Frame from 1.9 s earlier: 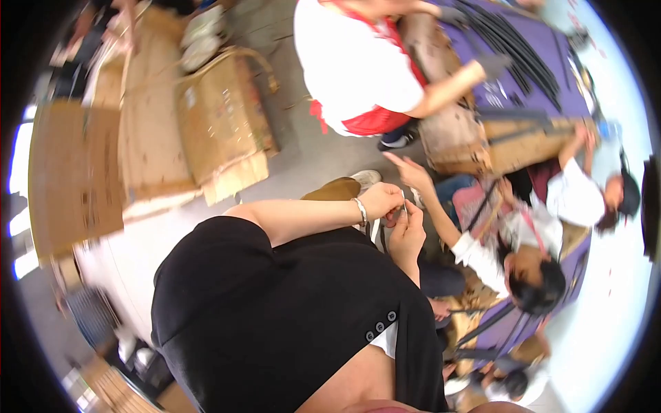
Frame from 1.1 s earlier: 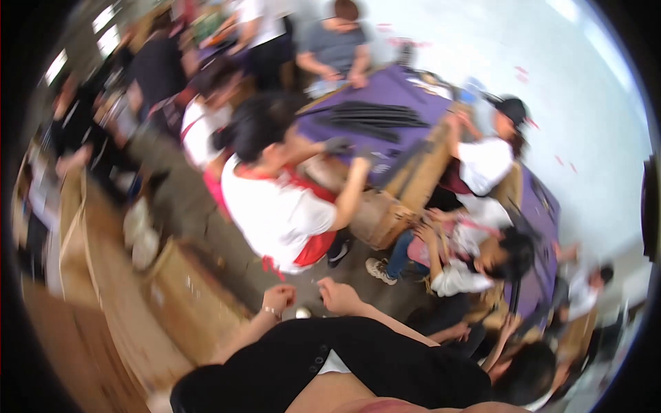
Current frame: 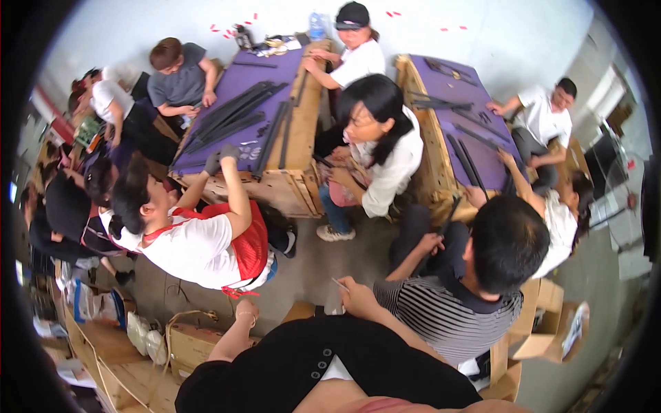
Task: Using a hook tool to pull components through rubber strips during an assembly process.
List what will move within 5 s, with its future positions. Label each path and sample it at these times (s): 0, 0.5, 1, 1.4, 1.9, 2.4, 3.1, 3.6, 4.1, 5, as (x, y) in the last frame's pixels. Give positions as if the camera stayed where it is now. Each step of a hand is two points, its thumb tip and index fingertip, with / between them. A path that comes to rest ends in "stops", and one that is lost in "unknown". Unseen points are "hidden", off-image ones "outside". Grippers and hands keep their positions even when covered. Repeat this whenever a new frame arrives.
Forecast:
small metal hook tool: (339, 283) (298, 253) (307, 212) (311, 193) (299, 181) (299, 184) (304, 123) (294, 94) (282, 59) (278, 66)
black rubber strip: hidden hidden hidden hidden hidden hidden (250, 107) (251, 125) (261, 135) (260, 135)
left hand: (257, 312)/(251, 302) (254, 307)/(255, 307) (291, 223)/(291, 224) (279, 184)/(279, 185) (244, 121)/(243, 121) (245, 114)/(244, 114) (249, 98)/(258, 109) (256, 140)/(265, 150) (260, 137)/(267, 142) (259, 136)/(263, 143)
right hand: (340, 288)/(341, 281) (303, 256)/(301, 249) (311, 217)/(309, 211) (312, 197)/(310, 193) (302, 184)/(302, 182) (299, 185)/(301, 184) (294, 101)/(291, 101) (262, 66)/(261, 59) (288, 66)/(283, 56) (285, 72)/(280, 65)

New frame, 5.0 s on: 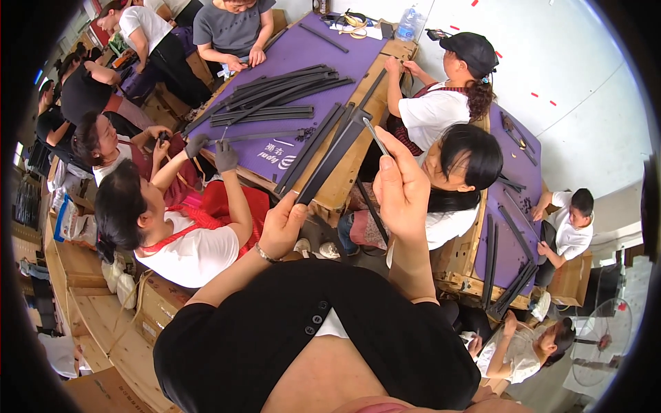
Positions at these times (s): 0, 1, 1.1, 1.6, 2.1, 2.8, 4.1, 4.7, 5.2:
small metal hook tool: (376, 137) (366, 112) (367, 106) (369, 95) (393, 113) (377, 156) (376, 154) (362, 157) (351, 144)
black rubber strip: (305, 198) (296, 184) (295, 182) (312, 174) (324, 170) (316, 161) (325, 185) (325, 173) (322, 163)
left hand: (303, 204)/(306, 208) (301, 186)/(295, 186) (300, 183)/(294, 183) (311, 147)/(334, 157) (360, 135)/(362, 80) (336, 149)/(327, 105) (347, 163)/(360, 147) (337, 167)/(335, 147) (331, 155)/(329, 137)
right hand: (382, 160)/(379, 134) (376, 121)/(374, 113) (382, 112)/(372, 109) (391, 111)/(378, 92) (405, 144)/(401, 107) (393, 190)/(383, 154) (388, 184)/(382, 148) (369, 175)/(363, 158) (355, 153)/(356, 134)

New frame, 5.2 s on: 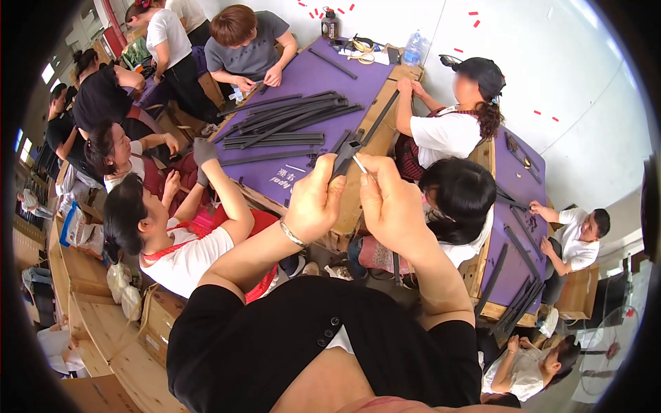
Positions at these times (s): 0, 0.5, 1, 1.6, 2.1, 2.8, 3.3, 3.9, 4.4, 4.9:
small metal hook tool: (360, 165) (384, 171) (378, 187) (377, 204) (399, 198) (443, 187) (413, 170) (418, 170) (463, 209) (474, 250)
black rubber strip: (333, 184) (280, 162) (287, 164) (287, 179) (296, 203) (344, 215) (339, 217) (356, 217) (380, 225) (424, 250)
left hand: (341, 177)/(339, 159) (262, 103)/(264, 97) (246, 131)/(266, 134) (208, 145)/(197, 138) (217, 154)/(198, 140) (345, 228)/(344, 231) (343, 227)/(340, 230) (357, 229)/(350, 224) (372, 231)/(368, 235) (426, 252)/(416, 261)
right hand: (364, 174)/(365, 156) (378, 200)/(375, 177) (364, 217)/(375, 216) (364, 236)/(378, 235) (368, 233)/(377, 228) (447, 201)/(447, 187) (418, 182)/(417, 174) (420, 180)/(421, 185) (461, 214)/(465, 206) (476, 256)/(480, 244)

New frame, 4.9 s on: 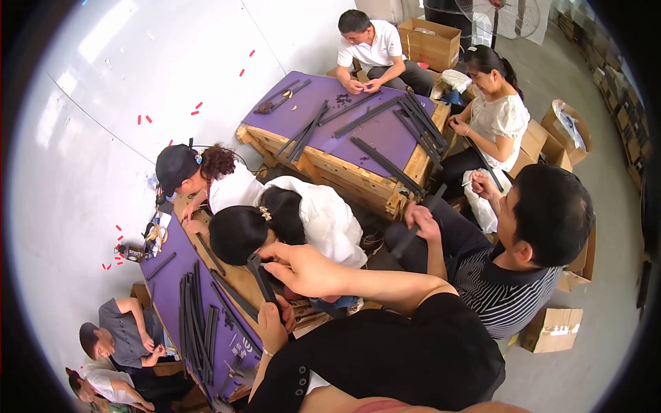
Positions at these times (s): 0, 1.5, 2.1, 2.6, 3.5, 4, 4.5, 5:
small metal hook tool: (265, 263) (274, 256) (273, 248) (244, 235) (239, 224) (240, 252) (237, 252) (242, 243)
black rubber strip: (271, 299) (271, 290) (271, 283) (226, 305) (250, 296) (246, 297) (248, 295) (237, 306)
left hand: (268, 302)/(285, 303) (273, 294)/(282, 298) (271, 289)/(277, 293) (209, 293)/(236, 304) (237, 290)/(260, 303) (228, 290)/(259, 304) (245, 290)/(260, 299) (214, 291)/(245, 305)
right hand: (270, 264)/(264, 252) (275, 256)/(261, 253) (292, 252)/(283, 251) (254, 245)/(236, 235) (244, 239)/(240, 214) (254, 259)/(240, 246) (249, 256)/(240, 245) (260, 244)/(238, 237)

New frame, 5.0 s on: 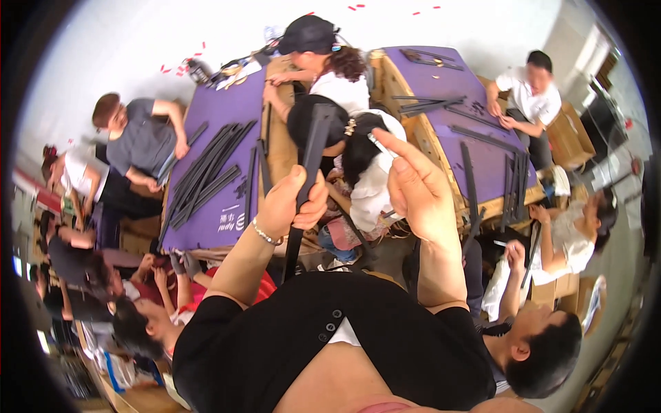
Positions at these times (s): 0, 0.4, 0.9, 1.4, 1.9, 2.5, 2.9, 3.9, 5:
small metal hook tool: (380, 146) (331, 114) (298, 135) (244, 140) (308, 172) (382, 211) (361, 222) (316, 220) (298, 216)
black rubber strip: (304, 192) (263, 204) (234, 233) (208, 226) (220, 205) (247, 195) (245, 199) (247, 204) (240, 191)
left hand: (296, 160)/(310, 197) (276, 177)/(294, 212) (278, 199)/(285, 225) (241, 205)/(263, 226) (230, 237)/(234, 250) (256, 223)/(257, 233) (246, 233)/(246, 242) (249, 253)/(248, 264) (255, 197)/(252, 207)
right hand: (398, 162)/(379, 137) (310, 132)/(322, 97) (291, 149)/(286, 117) (248, 140)/(244, 132) (258, 173)/(261, 163) (382, 219)/(379, 205) (365, 225)/(362, 221) (323, 220)/(320, 221) (300, 217)/(297, 214)

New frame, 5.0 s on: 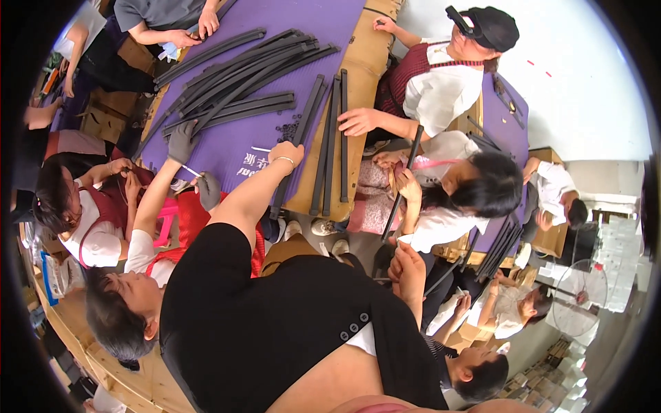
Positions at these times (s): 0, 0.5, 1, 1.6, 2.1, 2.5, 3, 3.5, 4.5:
small metal hook tool: (393, 244) (377, 244) (376, 254) (382, 262) (373, 272) (366, 275) (348, 271) (370, 272) hidden
black rubber strip: hidden hidden hidden hidden hidden hidden hidden (257, 53) (428, 395)
left hand: (301, 145)/(287, 151) (226, 80)/(224, 80) (222, 89)/(218, 88) (263, 58)/(254, 50) (219, 82)/(213, 82) (237, 79)/(237, 76) (231, 60)/(232, 57) (266, 52)/(265, 54) (383, 382)/(379, 380)
right hand: (398, 249)/(391, 239) (377, 250)/(371, 242) (377, 260)/(371, 256) (384, 267)/(376, 262) (376, 275)/(369, 273) (370, 276)/(363, 274) (349, 275)/(344, 271) (366, 277)/(369, 264) (484, 405)/(489, 399)

